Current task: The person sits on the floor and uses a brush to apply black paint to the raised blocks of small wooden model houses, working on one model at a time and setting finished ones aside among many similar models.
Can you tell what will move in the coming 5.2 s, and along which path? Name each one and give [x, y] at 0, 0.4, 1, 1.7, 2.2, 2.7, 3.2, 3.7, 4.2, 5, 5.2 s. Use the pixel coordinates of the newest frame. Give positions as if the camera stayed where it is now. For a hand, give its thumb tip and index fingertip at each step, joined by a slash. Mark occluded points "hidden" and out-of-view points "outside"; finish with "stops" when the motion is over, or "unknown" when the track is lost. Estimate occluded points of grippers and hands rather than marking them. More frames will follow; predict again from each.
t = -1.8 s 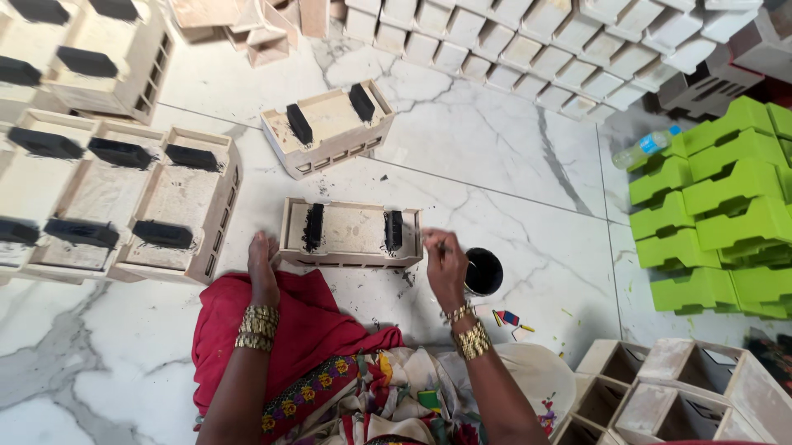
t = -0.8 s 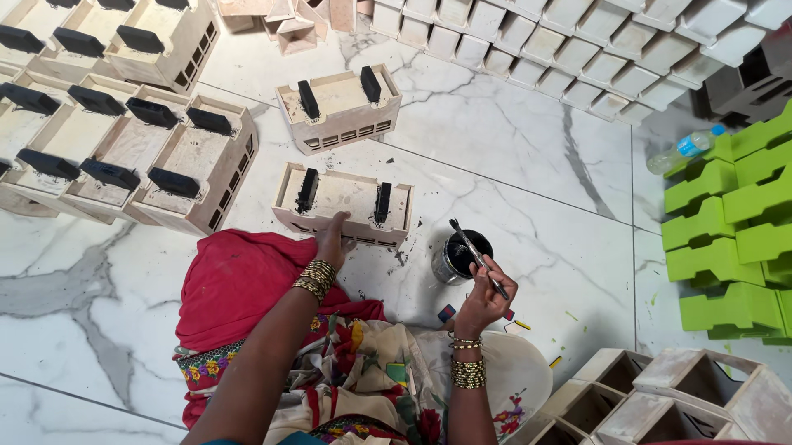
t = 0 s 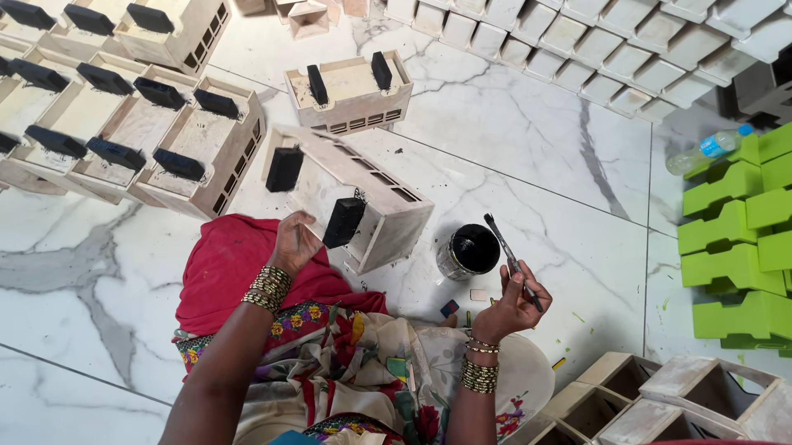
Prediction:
paintbrush: [512, 261] [517, 274] [422, 238] [404, 238] [406, 228] [409, 214] [407, 217] [403, 216] [396, 226] [389, 224] [398, 227]
left hand: [312, 213]/[311, 213] [325, 204]/[325, 207] [329, 221]/[331, 223] [323, 216]/[326, 219] [321, 215]/[325, 218] stops
right hand: [521, 274]/[528, 281] [527, 283]/[540, 289] [427, 242]/[435, 243] [405, 238]/[413, 241] [408, 225]/[417, 228] [413, 211]/[420, 214] [409, 214]/[418, 217] [406, 215]/[416, 217] [398, 228]/[408, 230] [391, 225]/[394, 228] [398, 234]/[405, 237]

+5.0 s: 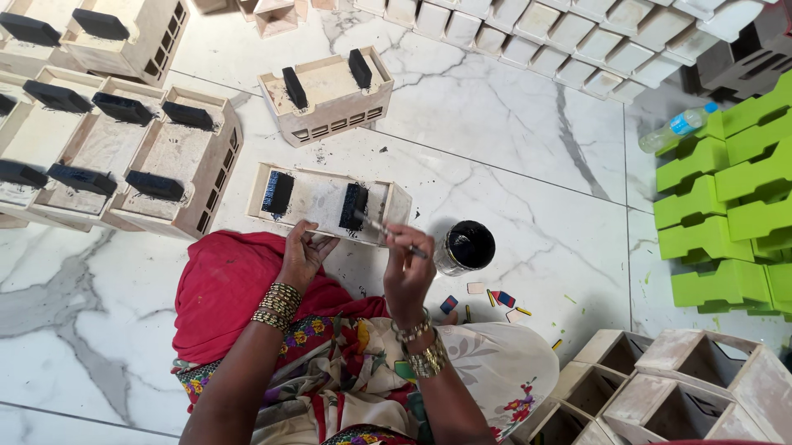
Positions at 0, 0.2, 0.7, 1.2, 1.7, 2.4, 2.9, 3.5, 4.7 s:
paintbrush: [392, 236] [402, 238] [408, 228] [399, 235] [407, 235] [406, 241] [397, 255] [412, 247] [407, 234]
right hand: [394, 236]/[398, 240] [403, 245]/[410, 248] [409, 229]/[415, 233] [401, 239]/[409, 244] [411, 243]/[419, 246] [410, 248]/[415, 251] [400, 258]/[401, 262] [413, 255]/[426, 256] [408, 232]/[421, 236]

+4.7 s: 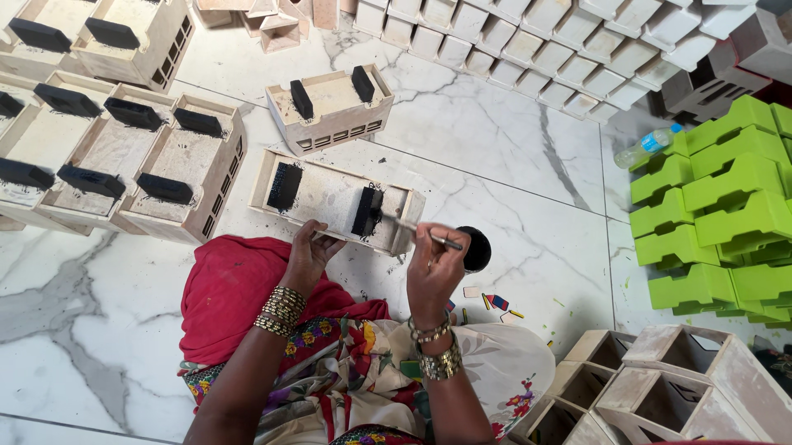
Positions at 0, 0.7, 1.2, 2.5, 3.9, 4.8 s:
wooden model house with two black blocks: [335, 203] [333, 197] [334, 206] [333, 201] [346, 210] [346, 215]
paintbrush: [421, 231] [425, 250] [424, 247] [450, 244] [468, 254] [446, 282]
left hand: [318, 222]/[322, 226] [316, 216]/[320, 221] [321, 224]/[325, 229] [325, 222]/[327, 224] [346, 215]/[348, 219] [273, 208]/[279, 206]
right hand: [422, 230]/[434, 233] [429, 252]/[440, 255] [430, 251]/[442, 253] [455, 249]/[471, 251] [475, 260]/[487, 263] [455, 285]/[469, 286]

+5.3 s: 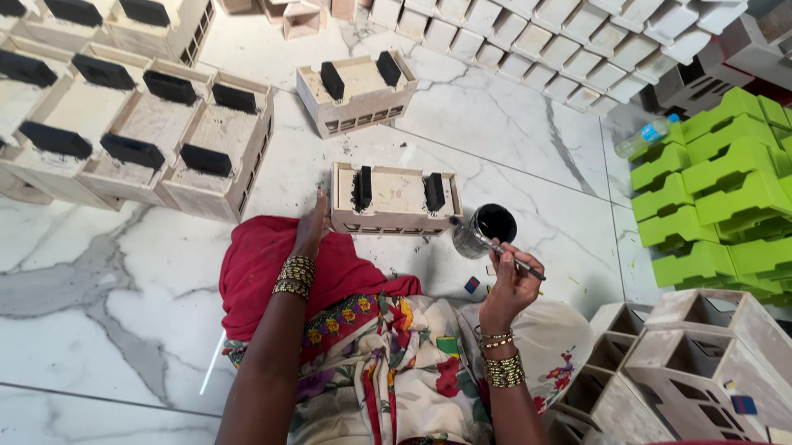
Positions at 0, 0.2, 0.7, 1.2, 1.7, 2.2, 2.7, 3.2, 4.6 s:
paintbrush: [509, 257] [501, 245] [507, 242] [480, 216] [390, 174] [391, 183] [392, 172] [353, 185] [390, 227]
left hand: [322, 183]/[334, 206] [321, 187]/[334, 215] [323, 188]/[337, 206] [328, 183]/[329, 188] [329, 184]/[346, 196] [329, 185]/[342, 190] [328, 185]/[339, 192] [328, 185]/[345, 195] [337, 184]/[341, 187]
right hand: [507, 256]/[519, 254] [512, 252]/[519, 249] [518, 247]/[528, 246] [485, 220]/[492, 216] [392, 180]/[391, 179] [395, 188]/[391, 186] [400, 182]/[398, 179] [356, 213]/[354, 209] [398, 237]/[394, 234]

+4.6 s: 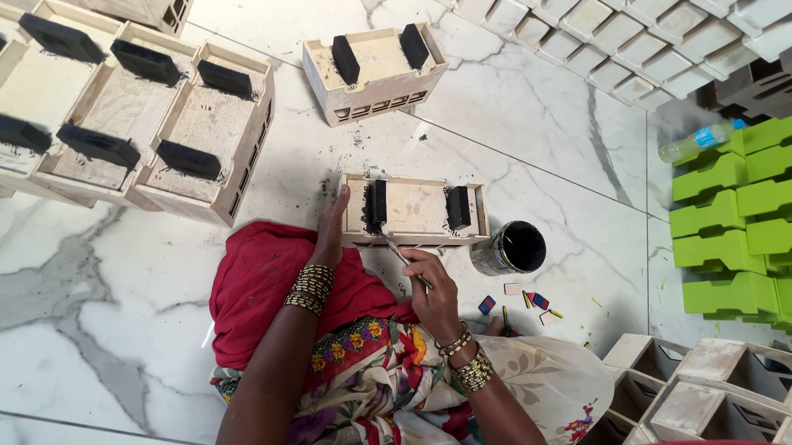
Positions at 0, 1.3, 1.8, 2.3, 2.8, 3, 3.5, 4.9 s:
paintbrush: [405, 258] [443, 228] [442, 224] [452, 209] [440, 207] [449, 205] [449, 239] [437, 212]
right hand: [413, 271]/[409, 269] [452, 231]/[458, 227] [451, 227]/[457, 225] [457, 218]/[462, 217] [448, 213]/[452, 211] [455, 213]/[459, 213] [453, 243]/[457, 243] [441, 224]/[441, 222]

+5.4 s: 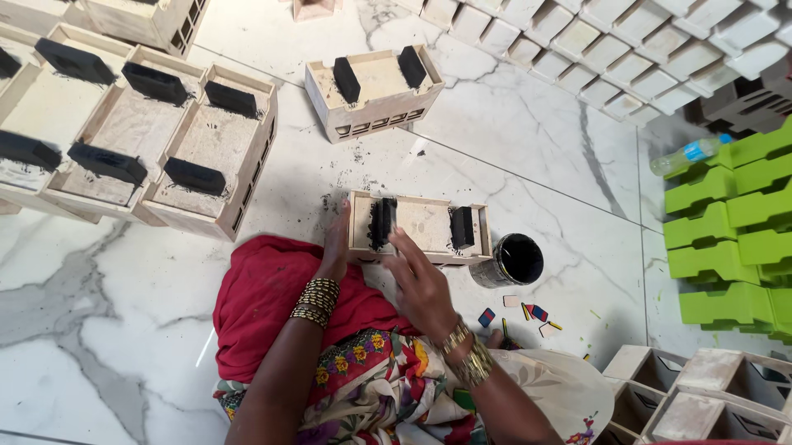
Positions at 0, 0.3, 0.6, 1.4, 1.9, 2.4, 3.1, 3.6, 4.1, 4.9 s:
paintbrush: [395, 235] [379, 260] [361, 228] [375, 263] [386, 261] [470, 254] [523, 256] [444, 241] [448, 255] [442, 232]
left hand: [343, 202]/[364, 209] [343, 203]/[364, 210] [330, 205]/[365, 207] [333, 207]/[362, 211] [336, 209]/[362, 213] [360, 208]/[365, 223] stops
right hand: [407, 275]/[391, 264] [380, 295]/[370, 287] [352, 268]/[345, 261] [374, 310]/[360, 299] [390, 315]/[380, 304] [484, 281]/[468, 273] [524, 264]/[525, 266] [448, 286]/[440, 285] [444, 291]/[435, 283] [434, 267]/[432, 257]

